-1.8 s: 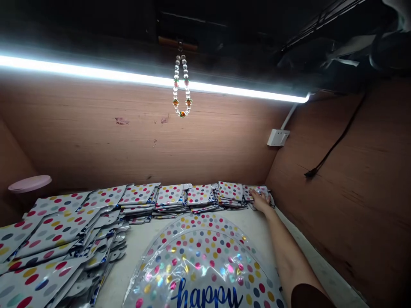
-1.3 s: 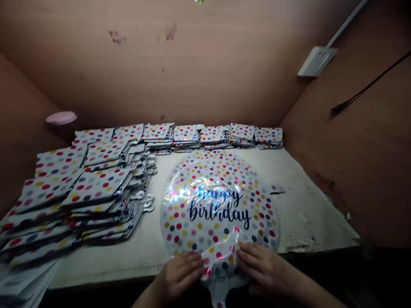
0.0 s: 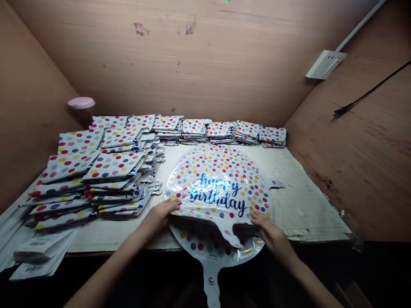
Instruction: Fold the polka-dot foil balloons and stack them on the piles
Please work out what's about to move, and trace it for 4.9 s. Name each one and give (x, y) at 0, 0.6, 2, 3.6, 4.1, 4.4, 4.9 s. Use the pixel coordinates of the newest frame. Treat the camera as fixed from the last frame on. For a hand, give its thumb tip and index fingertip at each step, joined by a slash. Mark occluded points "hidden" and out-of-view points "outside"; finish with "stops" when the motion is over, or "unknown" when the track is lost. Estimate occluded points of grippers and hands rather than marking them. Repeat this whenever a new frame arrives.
polka-dot happy birthday foil balloon: (218, 193) (219, 197) (219, 173) (194, 71) (217, 221) (213, 224) (206, 194)
left hand: (170, 211)/(182, 206) (173, 200)/(177, 200) (175, 179)/(182, 176) (162, 77)/(164, 75) (209, 205)/(219, 203) (201, 227)/(209, 222) (196, 203)/(196, 188)
right hand: (261, 226)/(250, 219) (268, 220)/(257, 211) (263, 191)/(251, 183) (228, 183)/(230, 169) (226, 216)/(217, 215) (220, 230)/(215, 223) (221, 195)/(220, 204)

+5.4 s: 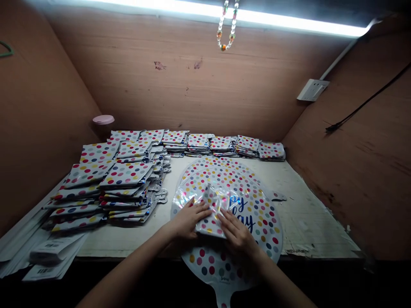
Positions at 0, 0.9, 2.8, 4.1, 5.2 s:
polka-dot happy birthday foil balloon: (213, 212) (221, 200) (273, 146) stops
polka-dot happy birthday foil balloon: (230, 218) (230, 218) (230, 197) (227, 203) (224, 182)
left hand: (202, 240)/(215, 213) (218, 210)/(222, 196) (209, 261)/(220, 260) (188, 221)/(197, 217) (209, 238)/(208, 215)
right hand: (223, 238)/(214, 225) (224, 206)/(227, 193) (253, 246)/(240, 239) (242, 243)/(231, 236) (247, 177)/(252, 184)

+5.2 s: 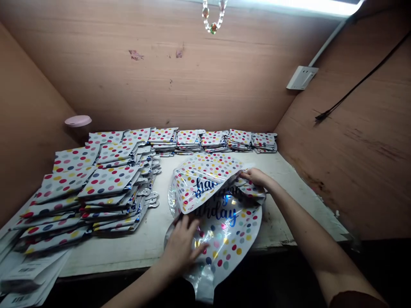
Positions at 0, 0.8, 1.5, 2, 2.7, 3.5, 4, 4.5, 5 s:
polka-dot happy birthday foil balloon: (215, 181) (219, 199) (219, 200) (223, 200) (216, 186) (194, 152) (48, 25) (231, 229) (212, 237)
left hand: (204, 240)/(202, 216) (178, 204)/(177, 209) (184, 208)/(191, 198) (180, 222)/(191, 201) (176, 177)/(175, 177) (182, 140)/(186, 139) (85, 81)/(99, 73) unknown
right hand: (240, 172)/(245, 179) (258, 197)/(257, 202) (261, 200)/(261, 197) (273, 215)/(261, 207) (249, 179)/(250, 183) (248, 227)/(242, 209) (231, 215)/(226, 197) (228, 218)/(241, 198) (223, 238)/(216, 240)

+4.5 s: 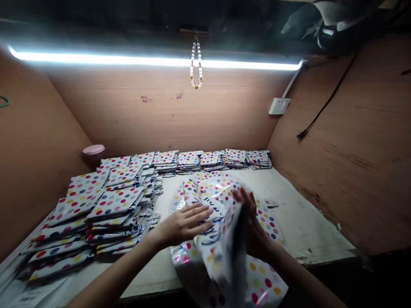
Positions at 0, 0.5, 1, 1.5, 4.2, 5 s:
polka-dot happy birthday foil balloon: (222, 235) (212, 257) (200, 218) (198, 218) (256, 155) (256, 155)
polka-dot happy birthday foil balloon: (230, 231) (230, 231) (230, 231) (230, 231) (224, 226) (217, 220)
right hand: (224, 231)/(231, 210) (224, 259)/(217, 261) (212, 214)/(212, 220) (213, 239)/(202, 223) (270, 287)/(249, 262) (250, 212)/(257, 225)

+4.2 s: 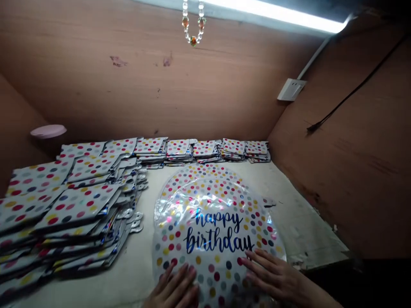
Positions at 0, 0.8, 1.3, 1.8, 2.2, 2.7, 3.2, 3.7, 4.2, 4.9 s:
polka-dot happy birthday foil balloon: (218, 234) (210, 222) (210, 224) (207, 226) (207, 222) (207, 222) (206, 225) (208, 222) (205, 224) (210, 239)
left hand: (184, 301)/(199, 291) (163, 226)/(161, 220) (155, 226)/(156, 215) (181, 269)/(184, 236) unknown
right hand: (269, 307)/(246, 278) (247, 213)/(253, 226) (257, 225)/(257, 217) (271, 243)/(273, 247) (274, 250)/(275, 251) (272, 239)/(269, 234) (263, 248)/(249, 237) (270, 242)/(271, 239) (261, 251)/(248, 242) (277, 258)/(275, 257)

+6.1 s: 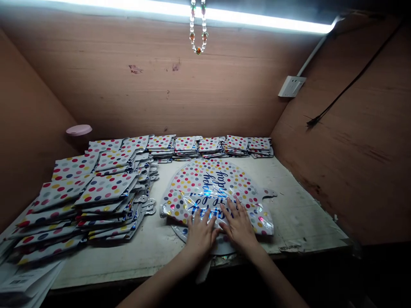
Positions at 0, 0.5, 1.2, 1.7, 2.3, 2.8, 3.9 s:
polka-dot happy birthday foil balloon: (216, 213) (215, 216) (214, 219) (214, 227) (209, 268) (195, 216) (203, 236)
left hand: (215, 231)/(213, 216) (163, 213)/(155, 203) (228, 263)/(222, 226) (212, 260)/(218, 243) (205, 274)/(212, 263) (181, 233)/(176, 221) (182, 244)/(188, 240)
right hand: (223, 225)/(222, 208) (219, 230)/(220, 209) (260, 248)/(261, 223) (261, 279)/(249, 254) (236, 277)/(218, 264) (209, 221)/(208, 230) (220, 235)/(215, 241)

